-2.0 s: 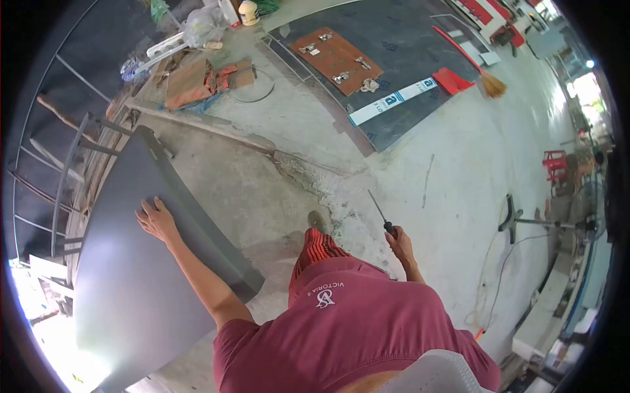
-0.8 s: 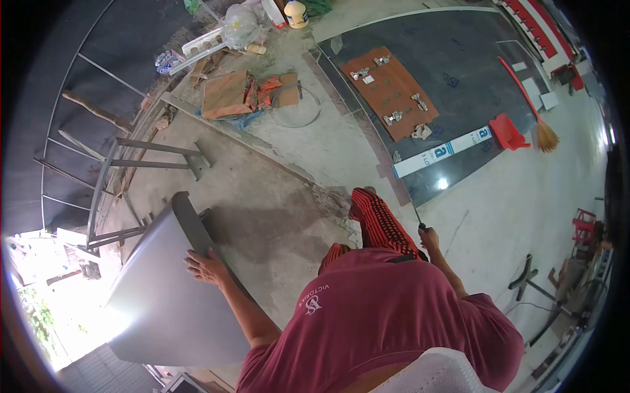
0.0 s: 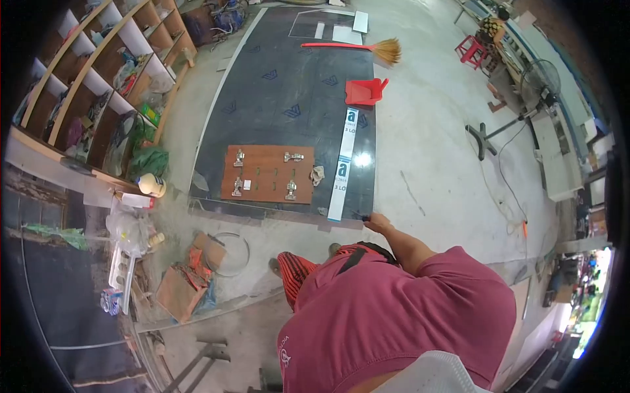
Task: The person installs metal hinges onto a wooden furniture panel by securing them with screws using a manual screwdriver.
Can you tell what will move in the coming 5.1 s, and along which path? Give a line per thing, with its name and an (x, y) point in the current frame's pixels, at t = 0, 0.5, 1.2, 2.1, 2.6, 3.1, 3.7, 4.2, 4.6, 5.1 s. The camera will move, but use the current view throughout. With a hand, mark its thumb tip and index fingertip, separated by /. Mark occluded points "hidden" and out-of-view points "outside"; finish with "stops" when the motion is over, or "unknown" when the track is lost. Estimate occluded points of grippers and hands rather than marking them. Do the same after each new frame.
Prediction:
screwdriver with red and black handle: (362, 218) (297, 222) (330, 239) (319, 234) (315, 196) (426, 72) (320, 239) (296, 224) (297, 226) (306, 207)
left hand: (227, 348)/(217, 361) (197, 318)/(189, 324) (233, 295)/(228, 286) (224, 294)/(226, 294) (208, 259)/(212, 260) (215, 246)/(214, 245) (186, 249)/(188, 249) (187, 251)/(190, 252) (181, 248)/(185, 249) (199, 254)/(204, 257)
right hand: (363, 223)/(369, 222) (299, 231)/(306, 228) (328, 248)/(338, 249) (319, 242)/(329, 242) (314, 203)/(322, 207) (417, 71)/(411, 82) (318, 244)/(325, 243) (293, 235)/(299, 240) (293, 234)/(299, 240) (305, 214)/(312, 219)

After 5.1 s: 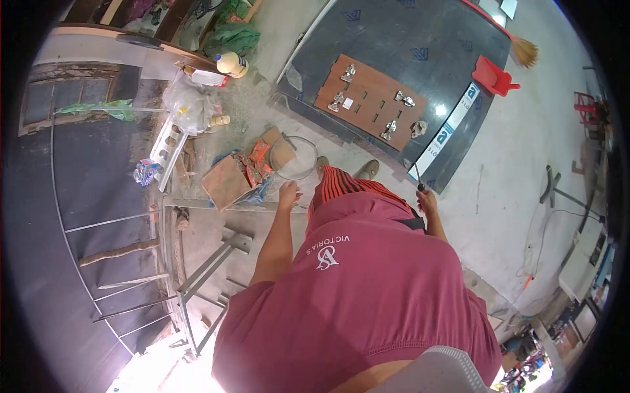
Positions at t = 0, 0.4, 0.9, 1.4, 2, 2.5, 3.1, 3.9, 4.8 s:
screwdriver with red and black handle: (420, 184) (423, 169) (423, 179) (374, 185) (399, 206) (594, 134) (467, 78) (338, 146) (357, 192)
left hand: (294, 181)/(296, 183) (308, 183)/(310, 184) (305, 187)/(306, 189) (301, 177)/(303, 176) (286, 165)/(287, 168) (315, 180)/(317, 182) (311, 151)/(309, 150) (299, 121)/(298, 122) (288, 158)/(282, 160)
right hand: (417, 190)/(419, 197) (420, 176)/(425, 178) (422, 187)/(425, 188) (375, 197)/(381, 193) (395, 213)/(398, 216) (586, 133)/(587, 132) (471, 103)/(475, 94) (336, 158)/(344, 155) (353, 201)/(355, 201)

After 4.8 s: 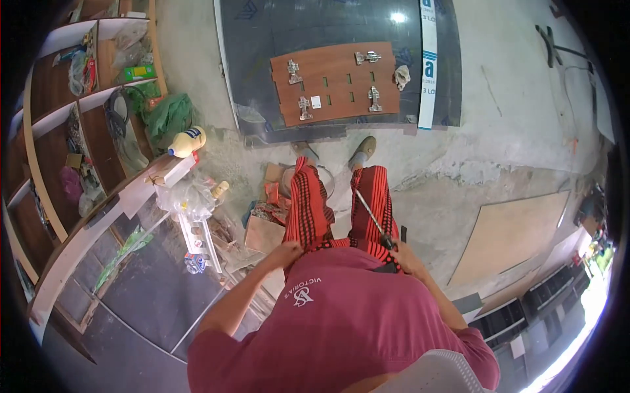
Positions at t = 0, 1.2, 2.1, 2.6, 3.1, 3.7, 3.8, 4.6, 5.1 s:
screwdriver with red and black handle: (383, 234) hidden (347, 67) (310, 69) (297, 71) stops
left hand: (303, 249)/(299, 250) (306, 114)/(303, 113) (291, 60)/(282, 57) (298, 74)/(289, 61) (297, 76)/(292, 66) (295, 76)/(292, 66) (295, 77)/(292, 67) (295, 70)/(296, 68) (293, 73)/(292, 71)
right hand: (384, 250)/(386, 241) (311, 59)/(314, 50) (353, 71)/(354, 65) (310, 68)/(308, 60) (294, 70)/(293, 64) (296, 72)/(292, 65) (296, 73)/(293, 65) (292, 80)/(288, 73) (293, 74)/(290, 63)

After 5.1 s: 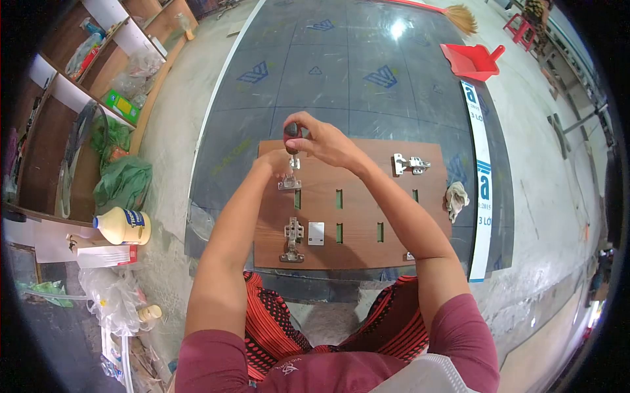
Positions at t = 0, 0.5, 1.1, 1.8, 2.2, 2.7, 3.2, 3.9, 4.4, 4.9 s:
screwdriver with red and black handle: (292, 143) (300, 141) (308, 141) (304, 144) (305, 147) (311, 141) (311, 135) (306, 140) (297, 136) (286, 149)
left hand: (289, 172)/(288, 170) (289, 173)/(287, 170) (288, 172)/(286, 171) (289, 172)/(287, 173) (288, 172)/(287, 171) (287, 174)/(285, 170) (286, 174)/(282, 172) (288, 173)/(283, 172) (273, 165)/(285, 159) (275, 160)/(284, 157)
right hand: (289, 142)/(289, 119) (297, 135)/(301, 119) (308, 135)/(311, 118) (302, 141)/(302, 123) (301, 144)/(308, 126) (306, 139)/(321, 121) (305, 140)/(312, 122) (300, 139)/(307, 129) (290, 140)/(300, 123) (280, 157)/(284, 141)

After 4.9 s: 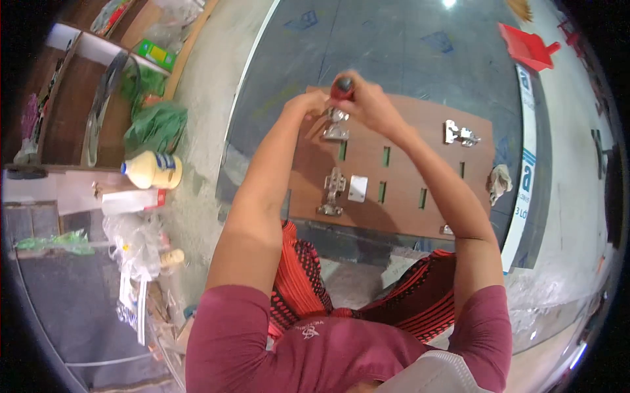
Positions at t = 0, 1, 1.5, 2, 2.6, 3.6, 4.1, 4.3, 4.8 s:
screwdriver with red and black handle: (341, 93) (330, 76) (335, 79) (340, 78) (346, 88) (365, 78) (359, 86) (359, 85) (348, 86)
left hand: (322, 107)/(332, 106) (321, 112)/(327, 115) (316, 113)/(324, 115) (322, 118)/(323, 117) (324, 112)/(340, 105) (323, 112)/(338, 103) (321, 112)/(337, 104) (330, 110)/(336, 105) (327, 123)/(334, 110)
right hand: (334, 101)/(339, 85) (321, 85)/(331, 65) (323, 86)/(334, 69) (332, 78)/(342, 63) (340, 84)/(344, 71) (357, 67)/(374, 61) (353, 79)/(367, 73) (353, 80)/(365, 72) (349, 85)/(355, 72)

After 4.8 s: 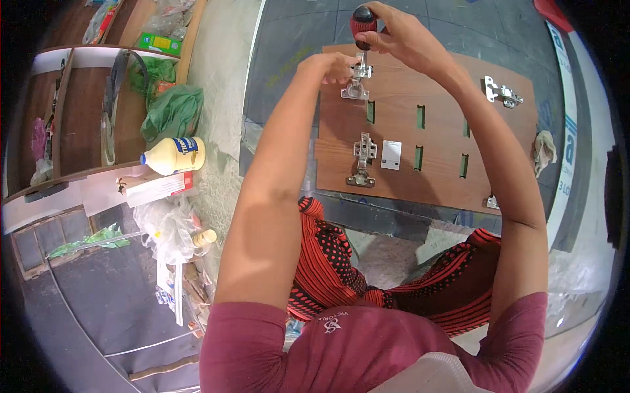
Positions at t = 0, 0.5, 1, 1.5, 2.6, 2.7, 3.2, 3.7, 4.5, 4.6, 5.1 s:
screwdriver with red and black handle: (364, 35) (365, 30) (361, 30) (361, 29) (396, 29) (418, 39) (411, 121) (386, 132) (385, 127) (387, 123) (385, 119)
left hand: (350, 84)/(356, 69) (362, 80)/(361, 72) (364, 80)/(360, 75) (364, 79)/(360, 74) (364, 79)/(364, 71) (361, 78)/(362, 70) (355, 123)/(359, 99) (367, 176)/(361, 142) (369, 173)/(362, 134) stops
right hand: (364, 34)/(370, 19) (363, 28)/(371, 14) (355, 29)/(363, 11) (356, 28)/(368, 12) (380, 29)/(395, 14) (406, 26)/(417, 16) (400, 133)/(406, 111) (376, 147)/(378, 120) (384, 142)/(375, 108) (386, 138)/(376, 104) (378, 127)/(379, 105)

